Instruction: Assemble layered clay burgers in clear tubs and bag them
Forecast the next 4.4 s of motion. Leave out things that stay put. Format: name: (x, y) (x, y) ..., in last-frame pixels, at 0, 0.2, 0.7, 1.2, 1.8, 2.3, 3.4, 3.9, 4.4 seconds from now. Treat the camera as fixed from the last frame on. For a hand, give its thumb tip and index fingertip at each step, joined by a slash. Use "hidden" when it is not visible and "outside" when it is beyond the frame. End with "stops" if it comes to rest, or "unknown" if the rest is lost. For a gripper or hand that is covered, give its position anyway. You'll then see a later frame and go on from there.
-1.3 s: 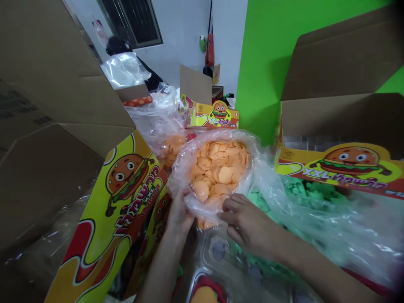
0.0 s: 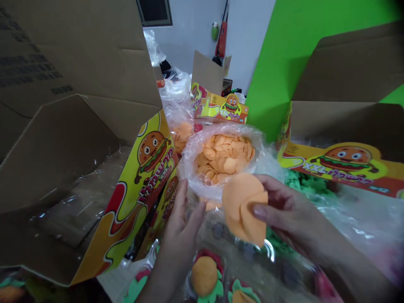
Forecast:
orange clay disc: (243, 198) (242, 252) (201, 265) outside outside stops
orange clay disc: hidden hidden outside outside outside (177, 250) (174, 245) stops
orange clay disc: (254, 217) (264, 296) outside outside hidden outside outside outside (145, 295)
left hand: (201, 198)/(188, 180) (229, 264)/(225, 240) (185, 273)/(193, 260) outside outside (171, 255)/(174, 244) outside (138, 295)/(139, 282) outside/(132, 287)
right hand: (251, 207)/(242, 183) outside/(255, 236) outside outside unknown

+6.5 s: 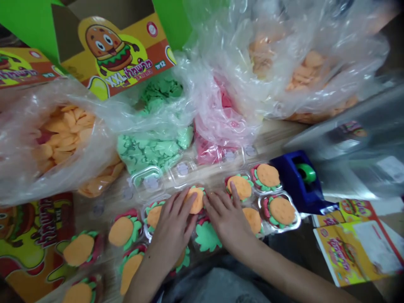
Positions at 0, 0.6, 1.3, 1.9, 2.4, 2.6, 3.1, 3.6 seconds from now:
left hand: (194, 215)/(197, 196) (240, 199)/(237, 177) (244, 201)/(253, 185) (257, 198)/(260, 185) (261, 192)/(264, 183) (253, 189)/(259, 182) (266, 242)/(268, 223) (275, 234)/(275, 216)
right hand: (208, 213)/(202, 199) (255, 197)/(250, 185) (273, 191)/(269, 183) (280, 192)/(278, 178) (292, 199)/(286, 182) (326, 211)/(319, 195) (273, 217)/(277, 199) (293, 238)/(303, 217)

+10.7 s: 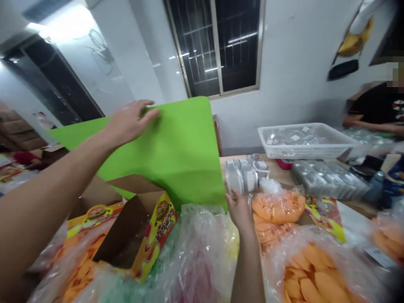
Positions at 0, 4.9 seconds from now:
large green board: (155, 160) (183, 151)
left hand: (153, 108)/(149, 102) (107, 154)/(113, 157)

